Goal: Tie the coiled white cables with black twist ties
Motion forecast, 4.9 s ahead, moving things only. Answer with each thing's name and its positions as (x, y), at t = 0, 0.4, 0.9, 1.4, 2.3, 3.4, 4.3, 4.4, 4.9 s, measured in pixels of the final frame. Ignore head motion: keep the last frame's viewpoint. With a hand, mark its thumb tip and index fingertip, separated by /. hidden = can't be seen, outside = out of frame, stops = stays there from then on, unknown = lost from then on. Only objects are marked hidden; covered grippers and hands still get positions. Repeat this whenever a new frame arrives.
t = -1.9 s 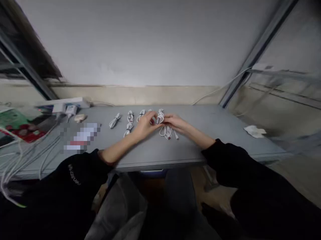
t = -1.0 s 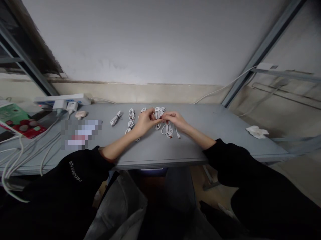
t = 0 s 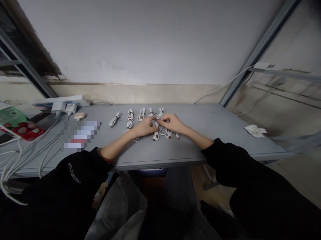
coiled white cable: (168, 132) (168, 132) (168, 132) (167, 131) (157, 120) (158, 115) (154, 115) (153, 114) (151, 113)
black twist tie: hidden hidden hidden hidden hidden hidden (176, 112) (175, 109) (161, 109)
left hand: (157, 129)/(159, 123) (157, 130)/(158, 125) (157, 131)/(158, 127) (157, 131)/(159, 128) (165, 130)/(165, 111) (160, 116)/(158, 122) (162, 115)/(158, 122) (162, 115)/(158, 120) (160, 110)/(160, 114)
right hand: (157, 121)/(161, 127) (164, 118)/(165, 120) (164, 122)/(166, 124) (163, 124)/(164, 122) (163, 118)/(158, 116) (162, 106)/(161, 109) (177, 114)/(177, 115) (176, 111)/(175, 111) (159, 113)/(160, 117)

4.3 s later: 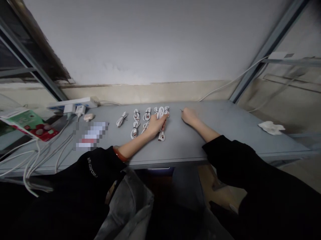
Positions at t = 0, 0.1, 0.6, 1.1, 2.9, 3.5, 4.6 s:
black twist tie: (182, 111) (181, 107) (167, 108) (164, 109) (160, 112) hidden hidden
left hand: (168, 113)/(164, 121) (168, 113)/(164, 119) (166, 109)/(166, 113) (163, 108)/(163, 111) (163, 113)/(163, 116) (166, 111)/(165, 115) (162, 103)/(163, 116)
right hand: (183, 112)/(183, 113) (182, 109)/(181, 109) (165, 112)/(166, 115) (165, 111)/(161, 112) (162, 112)/(158, 111) (165, 107)/(162, 107) (162, 110)/(160, 109)

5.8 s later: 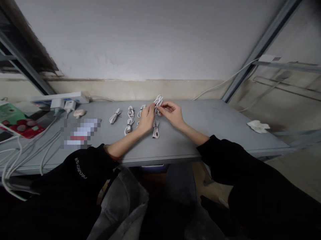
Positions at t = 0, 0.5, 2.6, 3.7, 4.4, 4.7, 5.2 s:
left hand: (156, 101)/(156, 113) (153, 101)/(153, 113) (155, 105)/(155, 113) (161, 101)/(163, 105) (160, 103)/(161, 104) (159, 106)/(163, 106) (159, 103)/(162, 107)
right hand: (156, 107)/(159, 108) (155, 108)/(159, 109) (154, 109)/(156, 109) (160, 102)/(162, 100) (157, 104)/(158, 101) (157, 106)/(158, 104) (155, 107)/(154, 102)

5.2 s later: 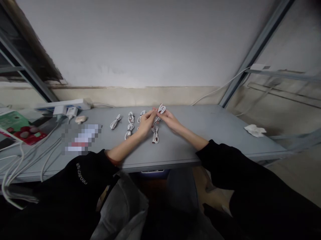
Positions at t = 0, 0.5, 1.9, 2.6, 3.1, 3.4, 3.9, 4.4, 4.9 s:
coiled white cable: (160, 111) (160, 114) (162, 120) (163, 121) (164, 121) (167, 123) (174, 125) (178, 126) (175, 125)
left hand: (159, 109)/(161, 112) (158, 112)/(161, 112) (160, 115)/(159, 115) (161, 117)/(161, 114) (161, 119)/(163, 119) (162, 120)/(165, 120) (165, 124)/(169, 121) (165, 126)/(169, 126) (167, 122)/(169, 122)
right hand: (155, 112)/(154, 108) (157, 110)/(157, 113) (158, 110)/(162, 116) (160, 111)/(163, 115) (160, 113)/(160, 110) (157, 115)/(159, 116) (158, 120)/(164, 121) (158, 124)/(168, 124) (158, 120)/(165, 121)

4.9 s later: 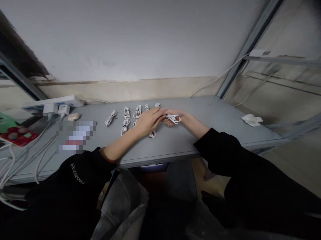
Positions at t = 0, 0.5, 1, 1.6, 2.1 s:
coiled white cable: (172, 119) (162, 114) (161, 117) (161, 118) (167, 123)
left hand: (164, 116)/(165, 116) (158, 111)/(158, 115) (156, 114)/(157, 117) (158, 115)/(157, 120) (156, 111)/(157, 119)
right hand: (154, 114)/(161, 115) (157, 105)/(156, 105) (156, 108)/(154, 108) (157, 107)/(155, 109) (157, 115)/(160, 118)

